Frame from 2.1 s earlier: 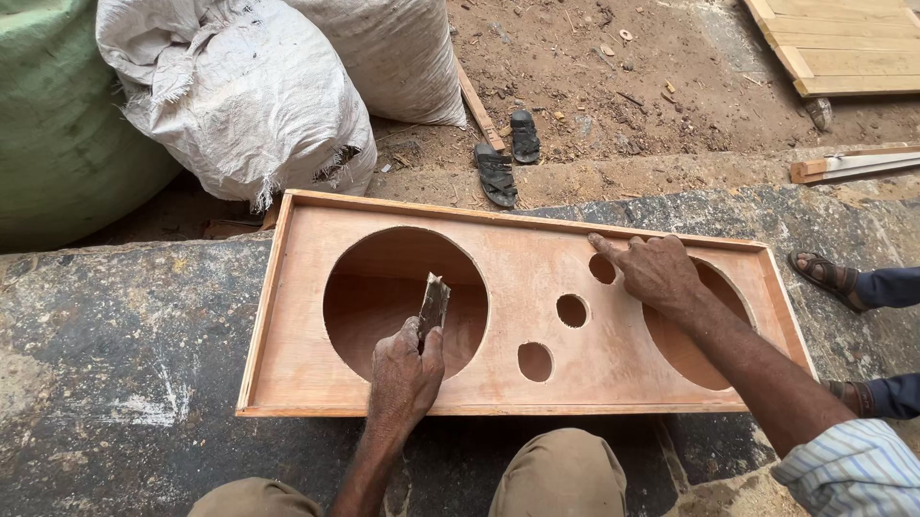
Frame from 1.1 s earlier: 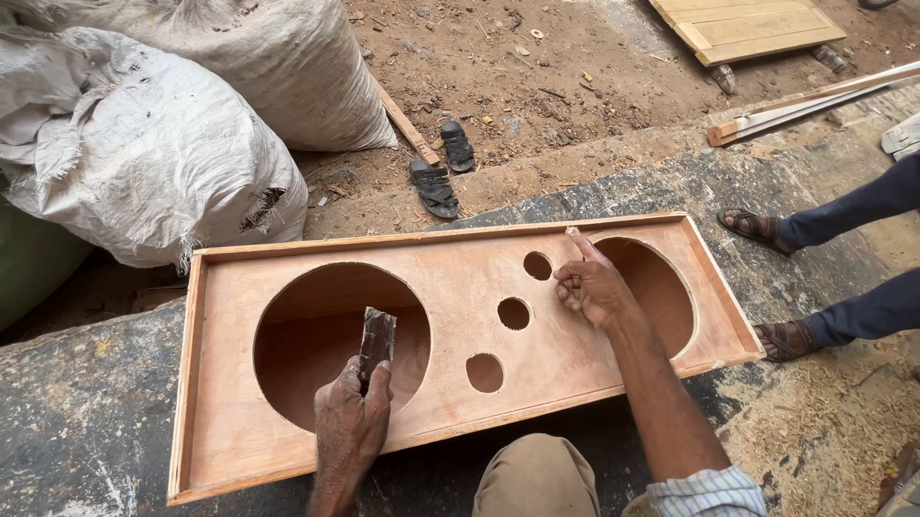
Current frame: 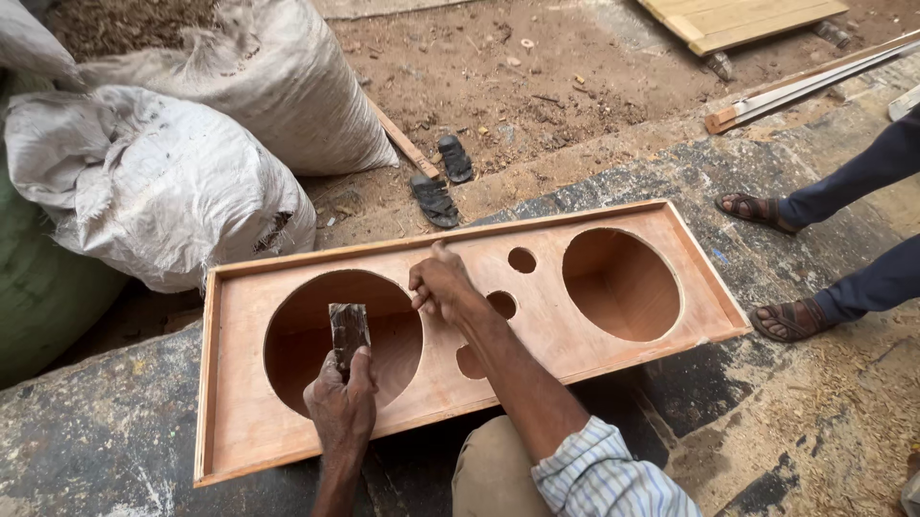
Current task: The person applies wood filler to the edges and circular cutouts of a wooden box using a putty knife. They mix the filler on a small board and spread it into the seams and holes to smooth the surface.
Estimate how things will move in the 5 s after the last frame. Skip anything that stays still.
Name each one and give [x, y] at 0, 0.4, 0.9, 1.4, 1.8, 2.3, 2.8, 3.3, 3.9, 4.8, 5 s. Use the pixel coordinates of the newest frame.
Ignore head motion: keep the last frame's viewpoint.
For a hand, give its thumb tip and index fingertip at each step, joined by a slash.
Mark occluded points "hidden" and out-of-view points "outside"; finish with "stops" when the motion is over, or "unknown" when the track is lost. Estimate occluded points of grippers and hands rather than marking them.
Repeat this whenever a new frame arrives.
flat metal putty scraper blade: [349, 336] [346, 344] [535, 363] [678, 257] [680, 226] [604, 230] [590, 240] [572, 252] [585, 232] [549, 280] [532, 280]
left hand: [361, 355]/[369, 378] [342, 373]/[357, 376] [488, 391]/[514, 407] [418, 375]/[386, 378] [407, 381]/[379, 394] [408, 381]/[383, 397] [414, 364]/[394, 388] [404, 360]/[395, 398] [422, 360]/[406, 389] [140, 412]/[177, 400] [120, 434]/[154, 425]
right hand: [418, 281]/[444, 247] [461, 384]/[406, 344] [554, 367]/[544, 373] [686, 247]/[687, 247] [675, 232]/[683, 233] [603, 233]/[612, 236] [408, 261]/[412, 261] [574, 240]/[582, 232] [582, 238]/[579, 237] [541, 279]/[549, 278] [532, 268]/[539, 273]

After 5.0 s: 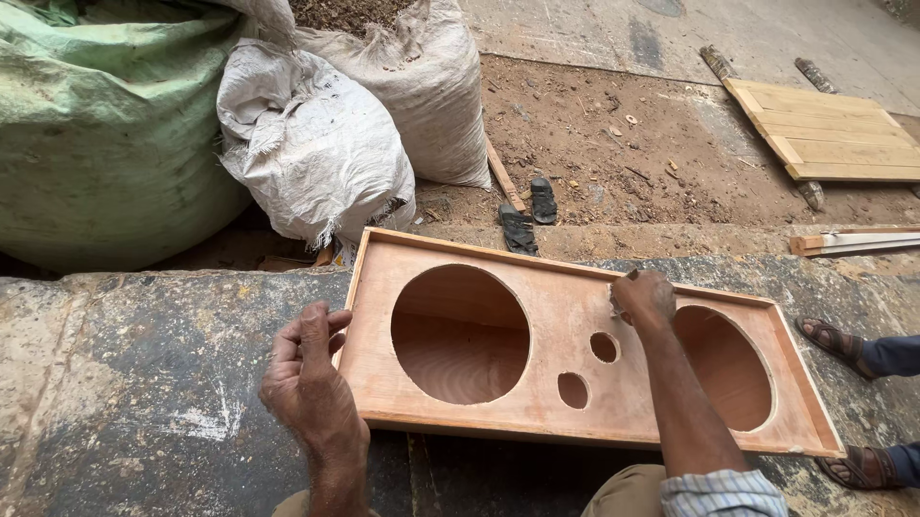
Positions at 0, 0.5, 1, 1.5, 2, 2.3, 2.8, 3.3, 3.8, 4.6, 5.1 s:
flat metal putty scraper blade: [618, 303] [597, 300] [571, 297] [596, 355] [546, 307] [563, 331] [564, 350] [578, 398] [553, 392] [529, 351] [566, 367]
left hand: [312, 312]/[328, 315] [281, 319]/[306, 318] [260, 330]/[291, 330] [330, 326]/[351, 328] [348, 326]/[372, 327] [355, 321]/[384, 324] [361, 323]/[391, 327] [364, 319]/[392, 321] [373, 315]/[402, 320] [358, 305]/[382, 311] [372, 310]/[399, 314]
right hand: [623, 292]/[627, 299] [481, 249]/[482, 252] [571, 282]/[574, 282] [597, 355]/[592, 352] [549, 309]/[534, 303] [587, 346]/[553, 337] [586, 360]/[559, 354] [588, 400]/[562, 389] [562, 384]/[544, 376] [504, 369]/[514, 365] [591, 372]/[556, 367]

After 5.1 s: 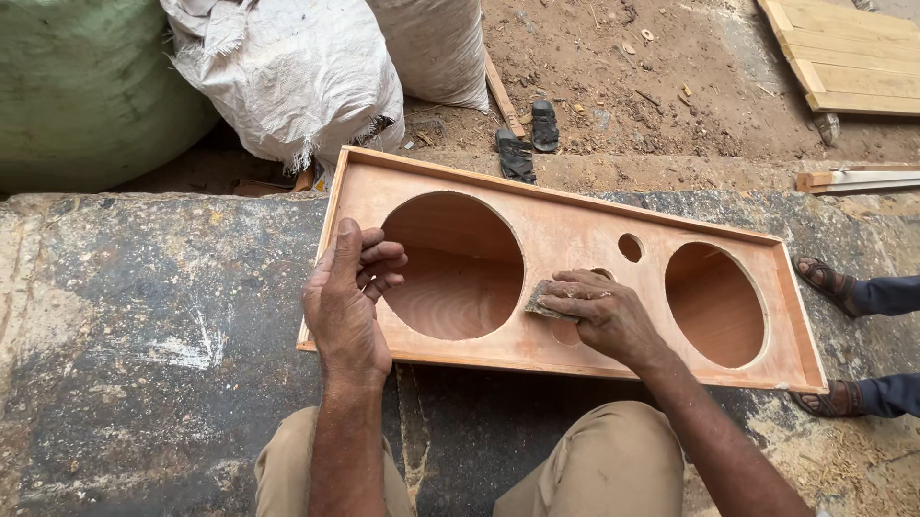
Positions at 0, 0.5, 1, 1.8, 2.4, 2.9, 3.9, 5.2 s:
flat metal putty scraper blade: [551, 300] [555, 288] [531, 283] [543, 267] [605, 306] [549, 325] [522, 307] [369, 245]
left hand: [344, 229]/[375, 236] [410, 222]/[430, 238] [470, 240]/[468, 265] [509, 230]/[488, 228] [535, 299]/[479, 279] [200, 207]/[154, 211] [155, 231]/[166, 223] [108, 264]/[159, 245]
right hand: [575, 306]/[540, 300] [567, 298]/[541, 290] [556, 281]/[525, 279] [566, 278]/[537, 276] [618, 315]/[602, 296] [563, 340]/[549, 323] [519, 320]/[516, 297] [383, 234]/[360, 232]

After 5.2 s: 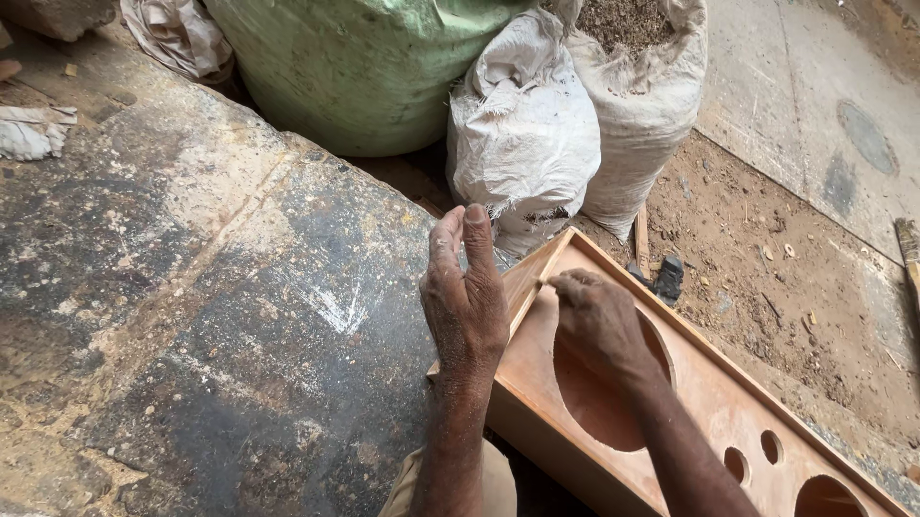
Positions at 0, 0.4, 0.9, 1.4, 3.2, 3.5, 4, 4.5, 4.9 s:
flat metal putty scraper blade: [549, 283] [564, 263] [588, 232] [612, 202] outside outside outside outside outside
left hand: [476, 205]/[459, 203] [467, 208]/[450, 208] [466, 213]/[449, 213] [461, 211]/[447, 212] [725, 314]/[663, 280] [777, 455]/[733, 399] [759, 462]/[723, 406] [777, 465]/[739, 412] outside
right hand: [567, 281]/[547, 269] [571, 275]/[556, 264] [561, 231]/[553, 239] [602, 212]/[598, 208] outside outside outside outside outside

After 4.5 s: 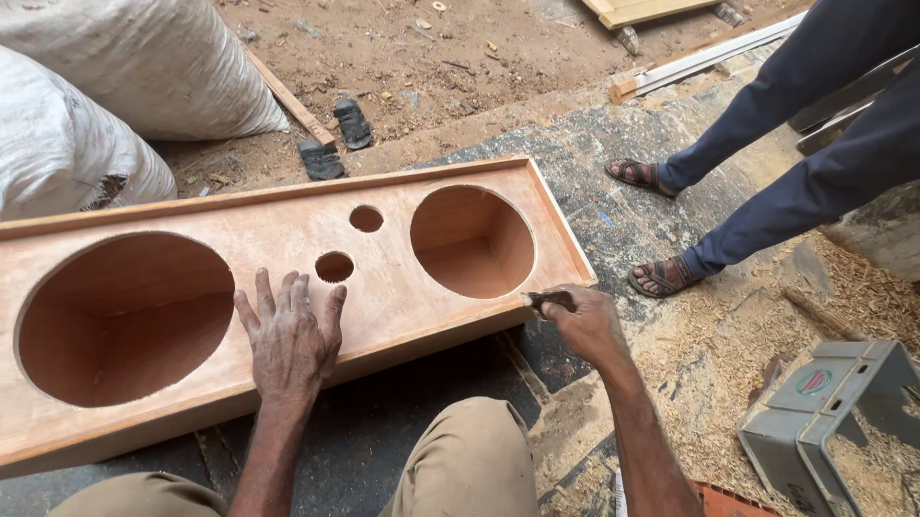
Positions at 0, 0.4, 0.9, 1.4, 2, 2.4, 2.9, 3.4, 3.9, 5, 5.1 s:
flat metal putty scraper blade: [548, 302] [485, 326] [464, 335] [434, 272] [425, 267] [427, 269] [428, 269] [428, 272] [439, 267] [422, 274] [437, 282]
left hand: [341, 293]/[300, 277] [500, 393]/[485, 374] [464, 363]/[458, 383] [439, 289]/[432, 299] [425, 294]/[420, 300] [427, 294]/[422, 300] [428, 298]/[423, 301] [429, 295]/[427, 302] [437, 292]/[435, 296] [433, 298]/[434, 338] [439, 305]/[442, 340]
right hand: [554, 311]/[547, 307] [521, 325]/[511, 312] [467, 355]/[480, 311] [599, 317]/[574, 273] [587, 256]/[556, 255] [598, 275]/[582, 281] [614, 282]/[576, 284] [615, 267]/[586, 275] [582, 319]/[563, 297] [450, 302]/[467, 277] [447, 303]/[457, 281]

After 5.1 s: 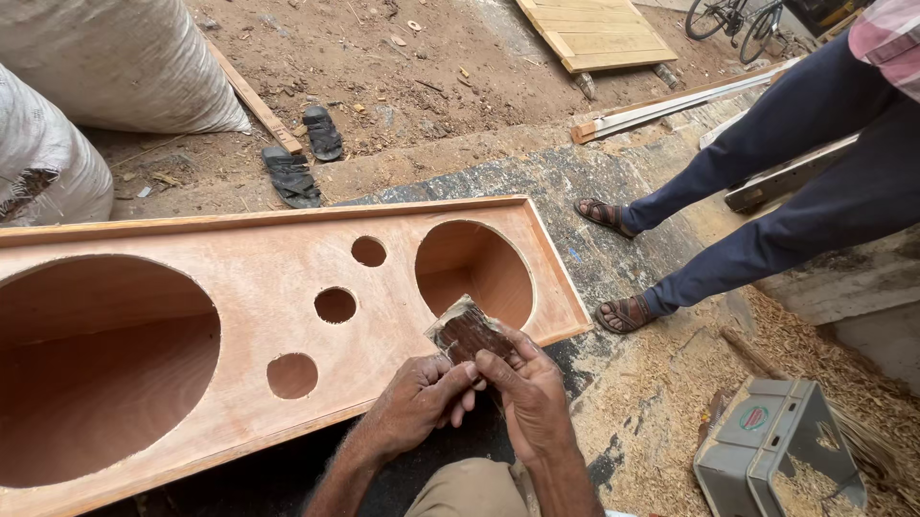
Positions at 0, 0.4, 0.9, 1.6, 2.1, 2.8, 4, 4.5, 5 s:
flat metal putty scraper blade: [469, 333] [542, 217] [544, 263] [553, 273] [540, 245] [552, 267] [544, 313] [604, 276] [576, 294]
left hand: [473, 361]/[470, 398] [472, 398]/[416, 309] [467, 389]/[413, 307] [468, 393]/[412, 314] [464, 388]/[413, 312] [465, 394]/[416, 313] [466, 371]/[406, 301] [466, 379]/[408, 307] [469, 376]/[413, 304]
right hand: [483, 359]/[485, 331] [544, 215]/[537, 203] [561, 267]/[546, 261] [572, 270]/[557, 267] [560, 242]/[543, 242] [570, 267]/[559, 260] [545, 318]/[546, 318] [605, 286]/[601, 261] [584, 305]/[584, 298]

